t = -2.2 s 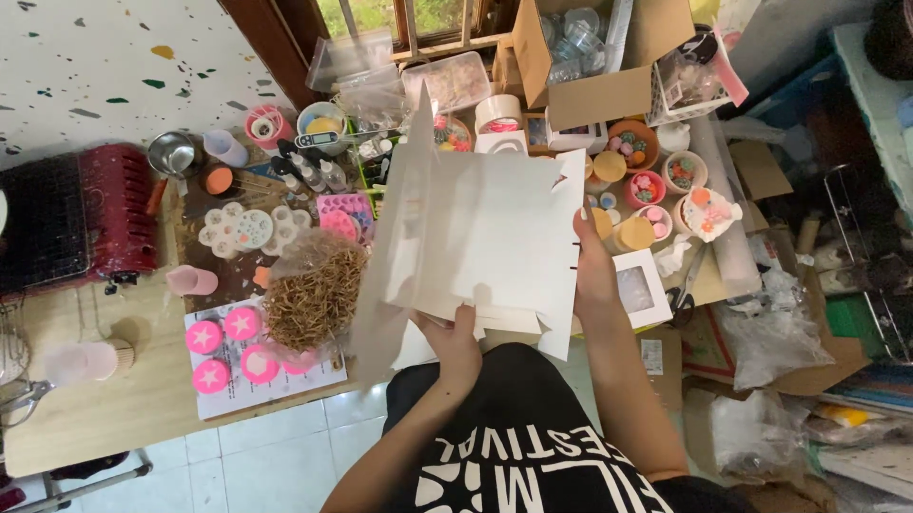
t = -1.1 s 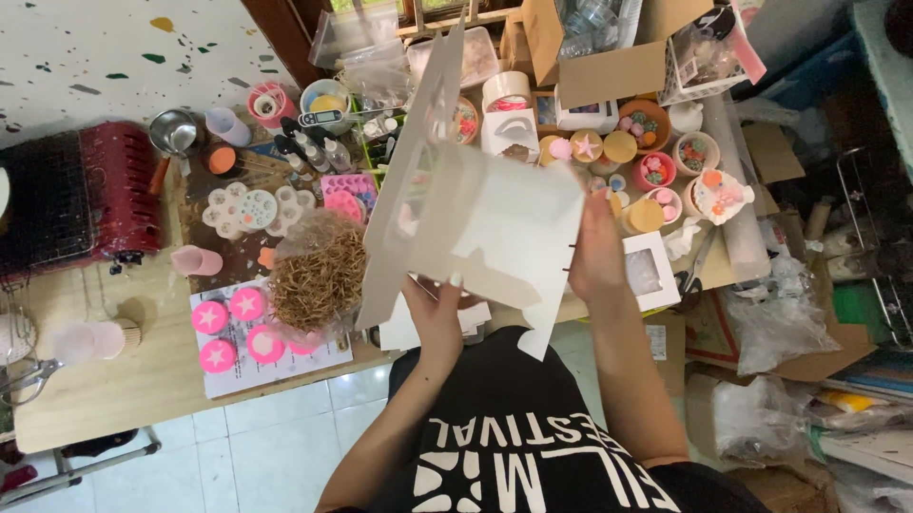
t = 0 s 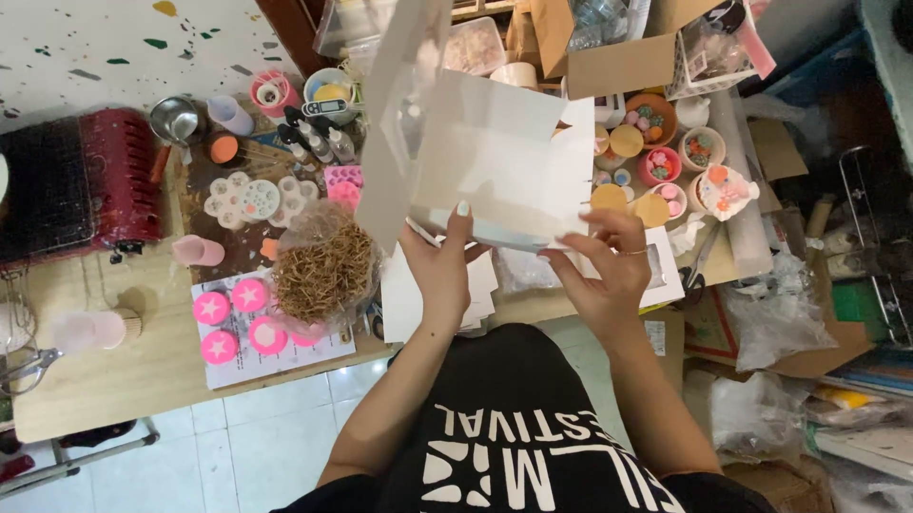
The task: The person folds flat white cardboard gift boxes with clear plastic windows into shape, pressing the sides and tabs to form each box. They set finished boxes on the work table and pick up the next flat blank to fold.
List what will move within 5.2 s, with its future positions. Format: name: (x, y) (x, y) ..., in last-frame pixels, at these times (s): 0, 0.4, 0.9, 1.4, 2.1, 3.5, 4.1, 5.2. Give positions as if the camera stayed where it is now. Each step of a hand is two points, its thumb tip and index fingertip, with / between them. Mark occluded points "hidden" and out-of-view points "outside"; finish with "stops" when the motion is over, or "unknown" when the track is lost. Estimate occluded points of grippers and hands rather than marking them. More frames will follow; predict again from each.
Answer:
white cardboard gift box with window: (471, 157) (483, 160) (514, 172) (501, 183) (505, 176) (463, 164) (459, 214) (452, 217)
left hand: (460, 210)/(431, 197) (488, 216)/(444, 199) (522, 250)/(463, 200) (500, 242)/(444, 204) (517, 254)/(465, 212) (490, 253)/(431, 211) (442, 294)/(423, 250) (495, 223)/(504, 210)
right hand: (540, 256)/(560, 231) (548, 246)/(563, 242) (547, 275)/(568, 275) (552, 285)/(581, 263) (591, 265)/(597, 263) (591, 255)/(631, 231) (643, 202)/(606, 184) (565, 279)/(549, 249)

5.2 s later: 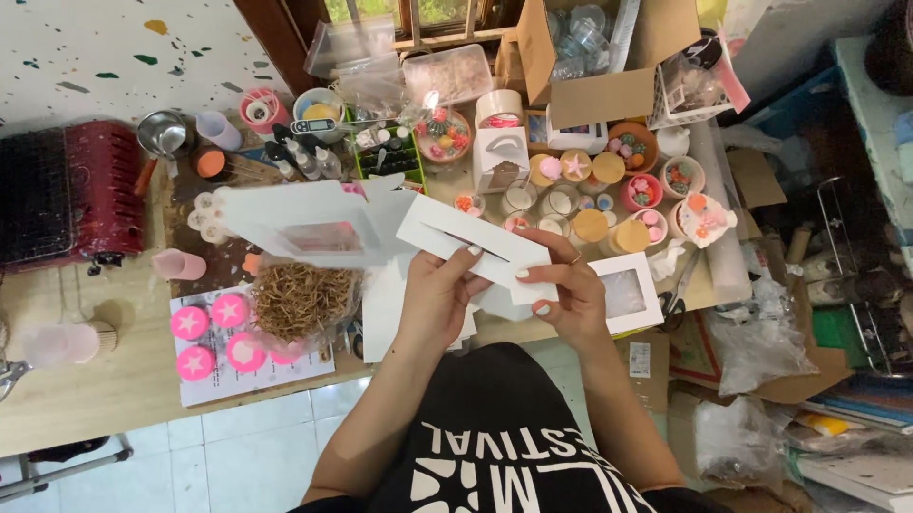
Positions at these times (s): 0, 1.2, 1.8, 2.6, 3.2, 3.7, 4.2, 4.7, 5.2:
white cardboard gift box with window: (428, 242) (452, 240) (440, 376) (461, 365) (473, 386) (468, 390) (461, 406) (469, 278) (484, 176)
left hand: (472, 249)/(482, 235) (479, 246)/(472, 226) (463, 375)/(492, 349) (477, 334)/(484, 336) (492, 357)/(501, 360) (483, 359)/(491, 355) (457, 398)/(471, 400) (401, 270)/(422, 246) (388, 263)/(335, 199)
right hand: (536, 309)/(522, 277) (497, 295)/(538, 262) (519, 319)/(503, 307) (530, 325)/(537, 321) (531, 348)/(527, 339) (520, 352)/(513, 343) (514, 391)/(503, 368) (526, 333)/(513, 281) (517, 299)/(518, 293)

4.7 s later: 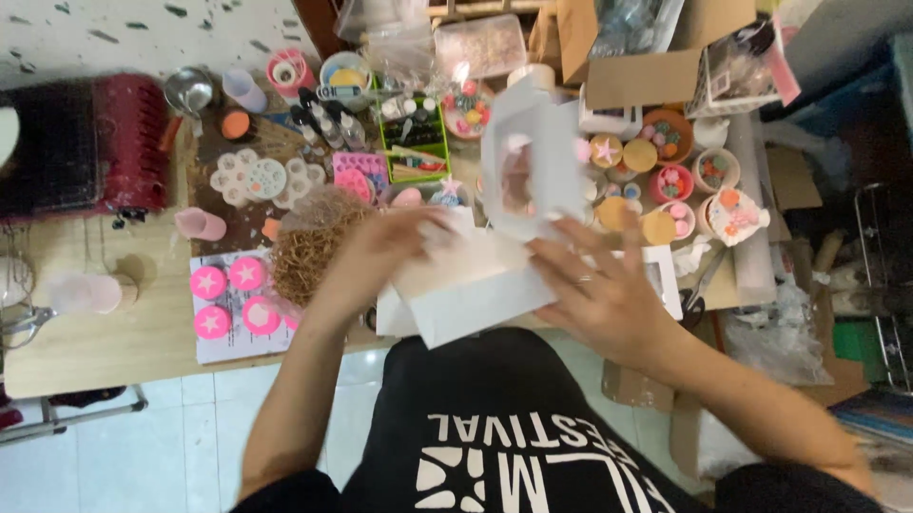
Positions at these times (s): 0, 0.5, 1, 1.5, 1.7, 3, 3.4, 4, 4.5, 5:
white cardboard gift box with window: (492, 256) (517, 152) (546, 235) (501, 271) (486, 266) (459, 278) (462, 287) (461, 291) (456, 283) (469, 278)
left hand: (424, 243)/(446, 221) (411, 235)/(361, 166) (417, 235)/(406, 148) (442, 249)/(431, 247) (468, 311)/(462, 298) (471, 231)/(475, 243) (477, 236)/(482, 241) (476, 237)/(478, 246) (450, 232)/(458, 240) (439, 255)/(470, 270)
right hand: (546, 318)/(538, 263) (539, 282)/(541, 276) (553, 246)/(563, 193) (540, 258)/(539, 208) (545, 261)/(556, 224) (512, 308)/(497, 298) (509, 315)/(497, 308) (513, 311)/(503, 307) (491, 289)/(493, 265) (505, 266)/(510, 236)

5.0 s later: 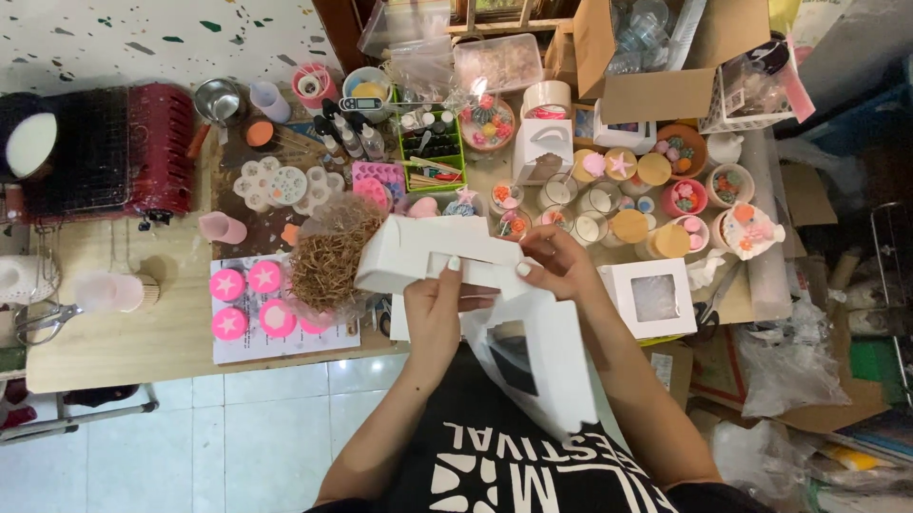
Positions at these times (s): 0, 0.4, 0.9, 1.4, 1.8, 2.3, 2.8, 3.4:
white cardboard gift box with window: (482, 285) (495, 292) (493, 292) (481, 276) (489, 302) (493, 314) (511, 276) (504, 310)
left hand: (453, 262)/(483, 277) (475, 276)/(500, 277) (490, 280)/(514, 278) (496, 264)/(505, 271) (421, 222)/(424, 211) (439, 286)/(440, 280) (421, 275)/(422, 258) (455, 275)/(454, 294)
right hand: (518, 274)/(523, 245) (541, 266)/(508, 235) (538, 242)/(505, 237) (530, 218)/(499, 209) (547, 284)/(556, 217) (543, 334)/(524, 290) (556, 255)/(544, 260) (549, 271)/(538, 267)

